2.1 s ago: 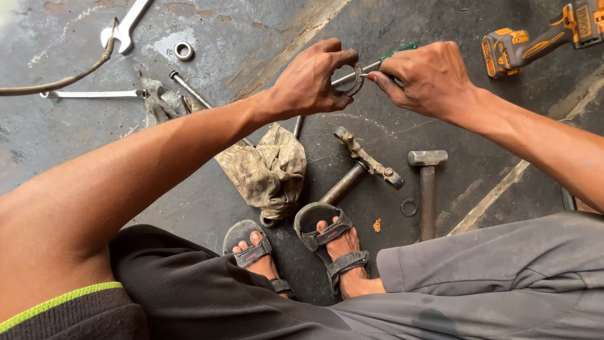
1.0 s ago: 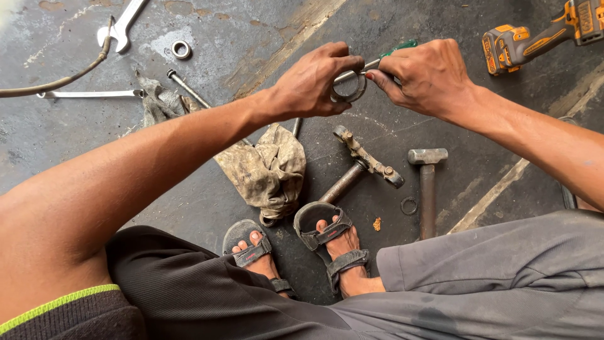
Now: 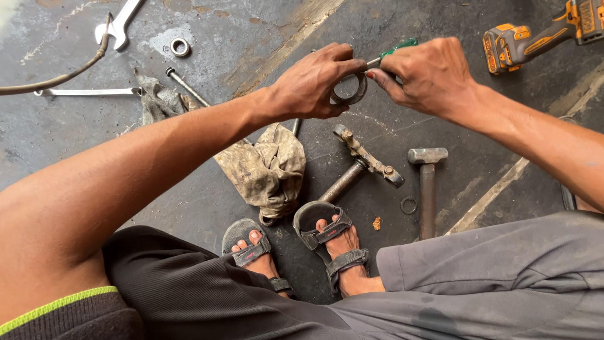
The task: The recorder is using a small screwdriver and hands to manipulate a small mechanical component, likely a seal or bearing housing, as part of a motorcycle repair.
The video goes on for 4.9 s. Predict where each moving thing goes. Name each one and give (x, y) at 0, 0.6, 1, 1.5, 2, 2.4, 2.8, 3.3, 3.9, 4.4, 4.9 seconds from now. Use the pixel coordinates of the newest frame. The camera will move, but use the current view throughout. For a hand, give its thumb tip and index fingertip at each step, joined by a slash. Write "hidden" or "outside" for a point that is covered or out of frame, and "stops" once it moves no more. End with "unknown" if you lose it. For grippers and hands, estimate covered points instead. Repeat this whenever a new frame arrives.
metal bearing ring: (348, 87) (346, 84) (347, 88) (351, 78) (355, 67) (338, 72) (340, 81) stops
small green-handled screwdriver: (381, 76) (381, 83) (381, 82) (401, 59) (400, 62) (391, 73) (380, 82) (380, 80) (382, 81) (381, 82) (378, 91)
left hand: (344, 108)/(364, 67) (345, 104)/(362, 66) (344, 106)/(365, 70) (341, 98)/(375, 33) (365, 102)/(355, 31) (337, 93)/(339, 51) (342, 102)/(335, 72) (344, 102)/(338, 72) (344, 100)/(345, 59) (342, 103)/(344, 66) (341, 102)/(345, 60)
right hand: (369, 79)/(396, 78) (370, 88)/(395, 84) (371, 87)/(400, 85) (382, 59)/(377, 65) (377, 67)/(376, 66) (377, 74)/(384, 75) (369, 85)/(377, 83) (371, 83)/(377, 81) (373, 85)/(376, 80) (375, 87)/(383, 83) (372, 95)/(382, 90)

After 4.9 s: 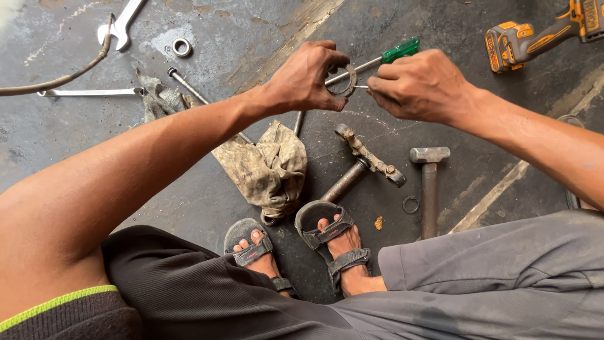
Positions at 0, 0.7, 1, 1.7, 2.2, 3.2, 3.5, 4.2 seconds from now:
left hand: (341, 100)/(344, 57) (341, 102)/(344, 71) (343, 100)/(346, 63) (340, 101)/(343, 67) (338, 100)/(340, 74) (333, 103)/(344, 74) (332, 105)/(347, 76) (329, 112)/(349, 78)

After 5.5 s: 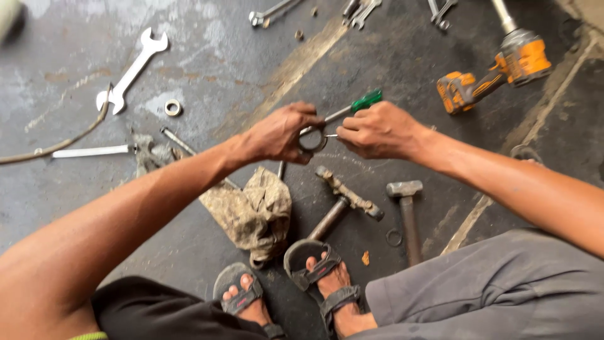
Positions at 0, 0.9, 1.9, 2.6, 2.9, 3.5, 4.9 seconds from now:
metal bearing ring: (311, 139) (311, 142) (328, 138) (326, 127) (317, 133) (297, 161) (272, 137)
small green-handled screwdriver: (343, 136) (339, 134) (353, 119) (354, 121) (343, 123) (345, 147) hidden
left hand: (306, 157)/(321, 129) (303, 157)/(323, 126) (321, 159)/(339, 102) (339, 154)/(328, 104) (331, 155)/(325, 120) (290, 172)/(297, 155) (258, 157)/(258, 145)
right hand: (343, 137)/(353, 135) (337, 138)/(350, 139) (342, 122)/(351, 134) (339, 125)/(349, 135) (326, 125)/(331, 136) (336, 152)/(340, 146) unknown

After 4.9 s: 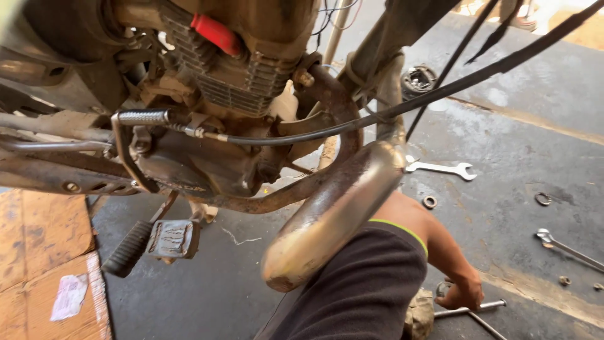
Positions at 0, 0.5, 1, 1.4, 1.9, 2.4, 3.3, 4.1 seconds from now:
metal bearing ring: (444, 289) (441, 314) (447, 314) (447, 323) stops
left hand: (416, 284)/(426, 278) (425, 315)/(435, 315) (436, 319)/(452, 316) (434, 326)/(449, 321) (430, 323)/(444, 319) stops

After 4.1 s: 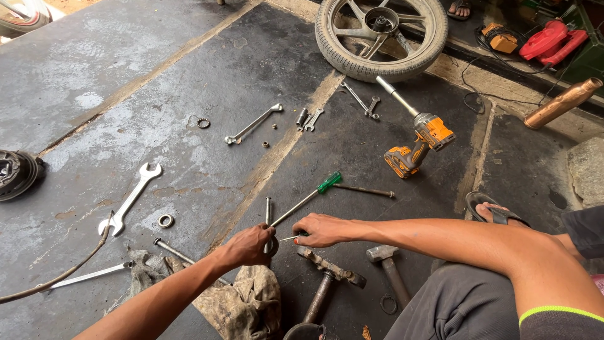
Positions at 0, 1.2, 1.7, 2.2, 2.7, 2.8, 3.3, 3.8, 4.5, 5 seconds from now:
metal bearing ring: (270, 246) (270, 235) (271, 226) (273, 228) (275, 226) (275, 226) (273, 223) (272, 225) stops
small green-handled screwdriver: (298, 236) (292, 223) (290, 217) (291, 214) (291, 208) (292, 209) (292, 209) (292, 208) (293, 207) (292, 218)
left hand: (269, 261)/(271, 245) (276, 249)/(271, 229) (278, 243)/(274, 222) (277, 242)/(273, 219) (280, 242)/(279, 214) (278, 239)/(277, 214) (277, 238)/(276, 209) (276, 239)/(278, 212) (274, 239)/(277, 208) (274, 241)/(273, 214)
right hand: (296, 243)/(299, 234) (291, 227)/(291, 220) (293, 217)/(295, 218) (290, 217)/(292, 213) (288, 213)/(291, 211) (290, 213)/(294, 211) (291, 212)/(291, 208) (291, 210)/(295, 206) (293, 211)/(294, 206) (292, 221)/(297, 218)

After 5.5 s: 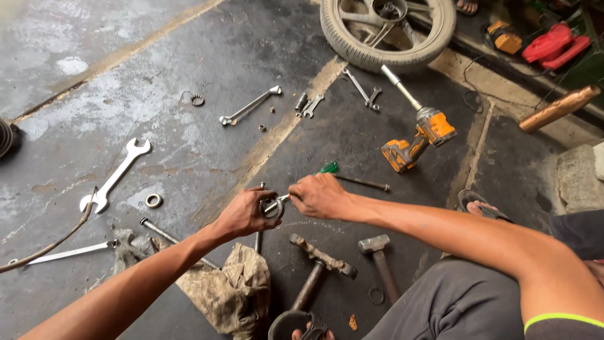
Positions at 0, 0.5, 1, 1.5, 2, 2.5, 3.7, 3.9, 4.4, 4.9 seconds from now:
metal bearing ring: (271, 208) (265, 206) (272, 199) (274, 206) (278, 200) (274, 190) (274, 205) (272, 207) (271, 205) (268, 203)
small green-handled screwdriver: (293, 195) (290, 202) (295, 192) (297, 192) (305, 181) (304, 180) (290, 194) stops
left hand: (276, 223)/(274, 197) (274, 218)/(270, 197) (274, 217)/(276, 187) (273, 219)/(281, 179) (282, 216)/(283, 168) (281, 204)/(270, 182) (277, 223)/(273, 198) (275, 220)/(271, 200) stops
right hand: (293, 197)/(301, 199) (290, 202)/(297, 202) (293, 195)/(296, 191) (297, 194)/(298, 191) (291, 191)/(298, 186) (291, 184)/(299, 188) (285, 198)/(298, 193) (286, 201)/(298, 196) stops

